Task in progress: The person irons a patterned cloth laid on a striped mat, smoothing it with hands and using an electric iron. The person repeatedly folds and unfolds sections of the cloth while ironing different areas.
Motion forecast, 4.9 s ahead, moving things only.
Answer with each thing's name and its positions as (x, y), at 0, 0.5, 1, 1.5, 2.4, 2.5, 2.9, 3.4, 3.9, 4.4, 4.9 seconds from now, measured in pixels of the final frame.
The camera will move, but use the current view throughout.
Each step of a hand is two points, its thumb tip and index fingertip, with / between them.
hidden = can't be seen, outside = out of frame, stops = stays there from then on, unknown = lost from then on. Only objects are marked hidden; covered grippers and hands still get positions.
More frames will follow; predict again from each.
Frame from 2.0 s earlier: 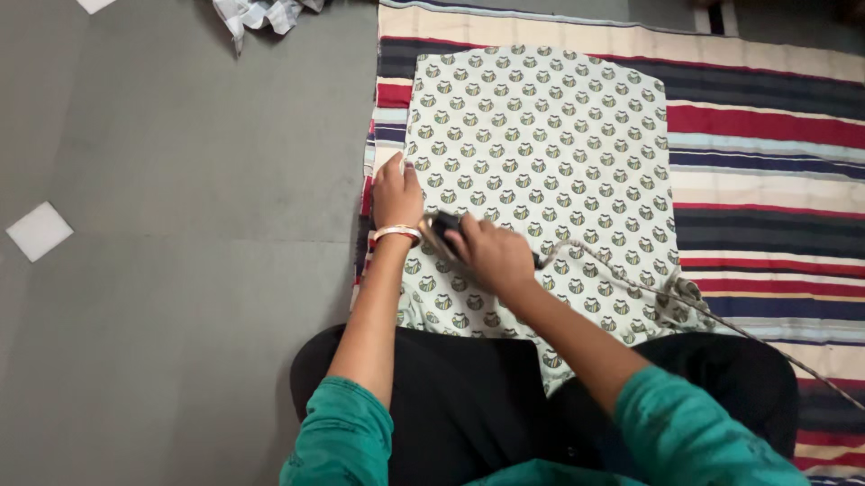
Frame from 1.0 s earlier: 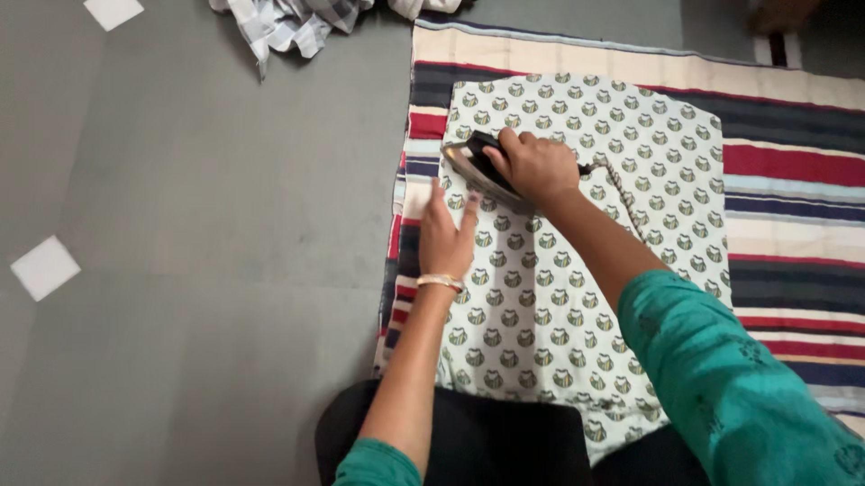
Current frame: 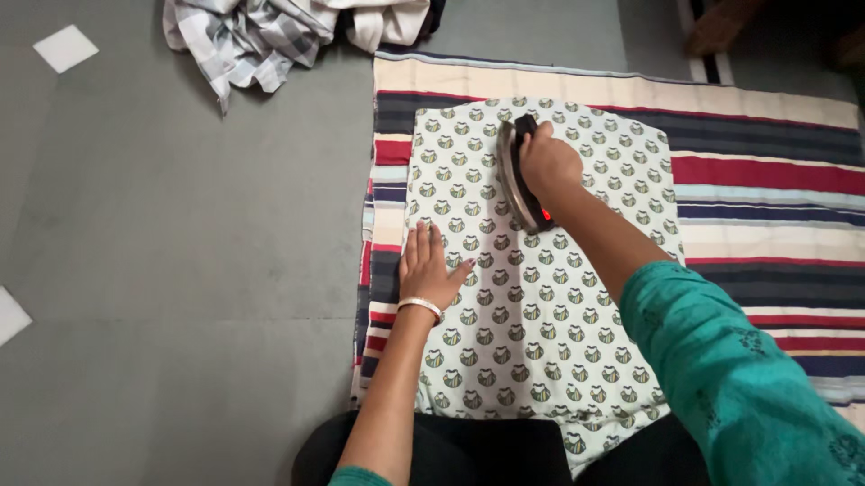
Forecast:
black electric iron with cord: (524, 173) (558, 138) (587, 168) (556, 260) (614, 139) (628, 143) (649, 216) (630, 315) (601, 316) (625, 193) (568, 188)
left hand: (472, 262)/(431, 224) (473, 265)/(431, 223) (463, 265)/(424, 217) (479, 281)/(451, 237) (469, 263)/(453, 219) (465, 262)/(450, 219) (465, 269)/(449, 226) (478, 312)/(457, 278) (501, 322)/(476, 280) (506, 321)/(483, 278) (507, 322)/(483, 279)
right hand: (526, 137)/(545, 140) (563, 100)/(581, 103) (591, 131)/(611, 132) (554, 229)/(566, 233) (624, 98)/(640, 103) (639, 100)/(652, 112) (658, 177)/(671, 185) (626, 287)/(642, 289) (591, 298)/(609, 296) (633, 152)/(650, 163) (570, 149)/(585, 157)

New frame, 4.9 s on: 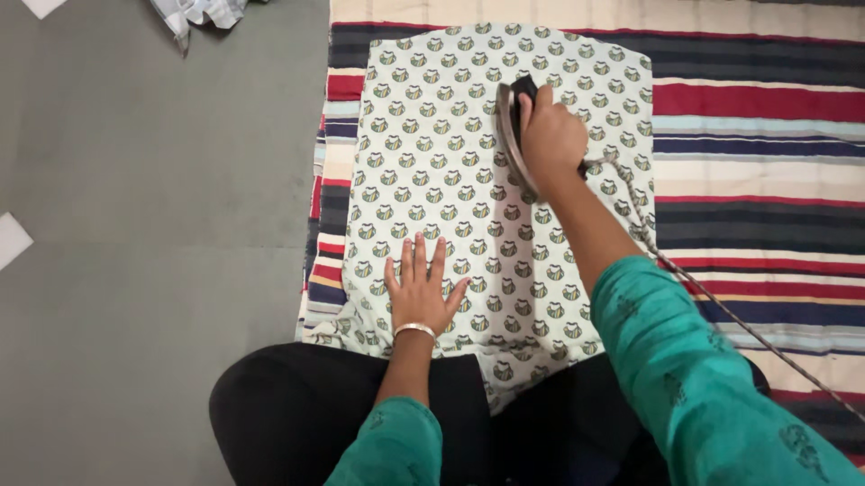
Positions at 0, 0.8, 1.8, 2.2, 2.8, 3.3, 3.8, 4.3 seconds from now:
black electric iron with cord: (527, 139) (500, 281) (443, 122) (438, 202) (453, 316) (441, 241) (439, 135) (466, 86)
left hand: (465, 281)/(440, 239) (426, 265)/(384, 245) (432, 271)/(400, 245) (438, 267)/(406, 245) (363, 212)/(343, 204) (351, 186)/(361, 185) (433, 188)/(383, 165) (480, 216)/(443, 188)
right hand: (525, 96)/(545, 103) (485, 265)/(507, 261) (426, 93)/(451, 96) (417, 182)/(442, 179) (423, 313)/(443, 300) (418, 242)/(437, 223) (423, 120)/(444, 108) (455, 50)/(481, 51)

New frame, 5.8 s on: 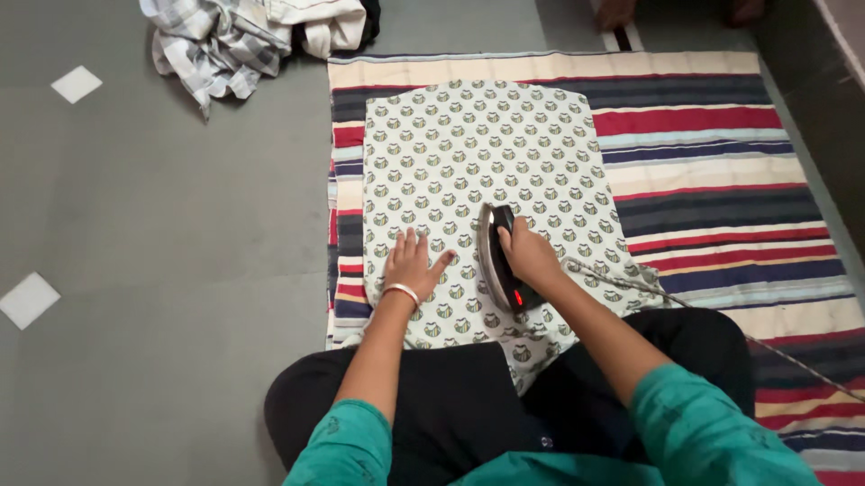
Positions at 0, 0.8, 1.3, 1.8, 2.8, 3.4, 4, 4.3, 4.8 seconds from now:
black electric iron with cord: (506, 259) (466, 117) (522, 109) (570, 153) (539, 214) (515, 127) (489, 203) (482, 254) (474, 204)
left hand: (453, 254)/(421, 231) (448, 248)/(417, 211) (428, 240)/(407, 208) (429, 242)/(409, 210) (430, 256)/(401, 232) (432, 254)/(399, 227) (435, 254)/(404, 230) (426, 250)/(402, 230) (436, 253)/(396, 232)
right hand: (501, 229)/(518, 229) (459, 89)/(475, 89) (518, 75)/(534, 76) (569, 122)/(585, 124) (529, 188)/(544, 189) (512, 90)/(529, 96) (482, 173)/(496, 176) (473, 238)/(487, 233) (463, 181)/(480, 181)

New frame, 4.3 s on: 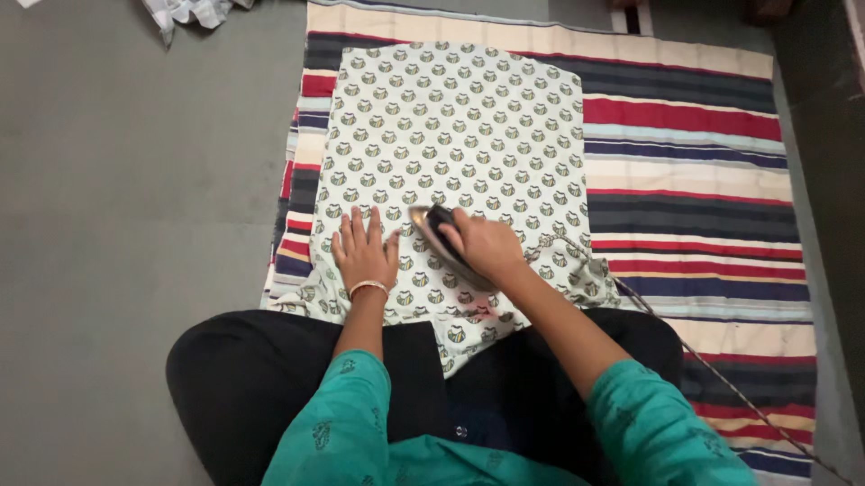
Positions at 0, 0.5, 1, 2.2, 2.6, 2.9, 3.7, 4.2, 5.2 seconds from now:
black electric iron with cord: (453, 246) (450, 188) (458, 107) (574, 185) (545, 239) (501, 250) (477, 132) (434, 161) (391, 105)
left hand: (395, 234)/(373, 208) (406, 238)/(364, 210) (404, 244)/(360, 211) (404, 247)/(364, 217) (405, 247)/(366, 218) (403, 247)/(363, 218) (407, 251)/(365, 218) (407, 250)/(364, 218) (417, 263)/(369, 230)
right hand: (444, 229)/(461, 224) (443, 162)/(462, 164) (457, 70)/(478, 76) (584, 153)/(601, 166) (543, 209)/(560, 219) (492, 238)/(512, 233) (477, 98)/(495, 107) (424, 142)/(444, 139) (383, 72)/(405, 74)

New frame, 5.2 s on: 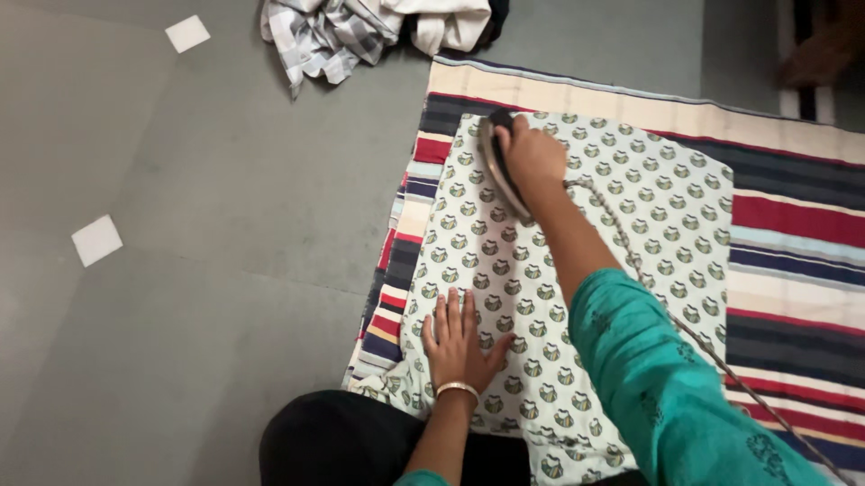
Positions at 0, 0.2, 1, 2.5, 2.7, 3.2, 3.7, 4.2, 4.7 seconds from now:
black electric iron with cord: (506, 165) (485, 194) (494, 339) outside outside outside stops
left hand: (511, 335)/(463, 291) (506, 333)/(465, 293) (440, 333)/(420, 315) outside outside outside outside outside outside
right hand: (500, 130)/(520, 133) (475, 167)/(496, 168) (478, 356)/(500, 347) outside outside outside outside outside outside

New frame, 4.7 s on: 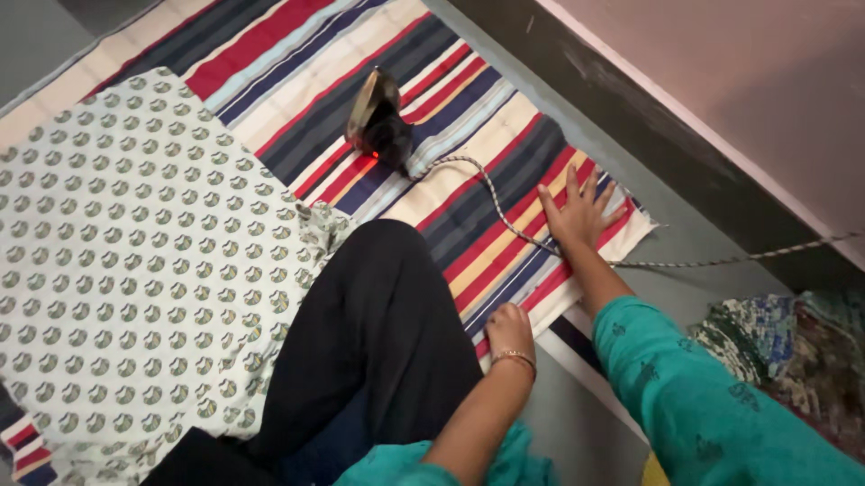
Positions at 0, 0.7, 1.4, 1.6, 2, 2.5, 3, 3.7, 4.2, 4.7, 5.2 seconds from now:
white shirt with green pattern: (142, 277) (142, 277) (120, 278) (116, 251) (80, 259) (71, 225) outside (87, 221) (108, 214) (106, 203) (106, 203)
left hand: (517, 318)/(510, 304) (560, 341)/(543, 309) (173, 415)/(157, 374) (166, 451)/(118, 408) (81, 407)/(60, 388) outside outside (96, 416)/(103, 413) (53, 431)/(32, 446) (118, 380)/(109, 375) (28, 322)/(19, 318)
right hand: (540, 189)/(573, 164) (568, 230)/(598, 198) (169, 413)/(136, 382) (172, 447)/(124, 436) (144, 334)/(134, 328) (126, 251)/(123, 247) outside (196, 288)/(176, 282) (203, 284)/(197, 286) (212, 301)/(203, 297) (213, 337)/(214, 320)

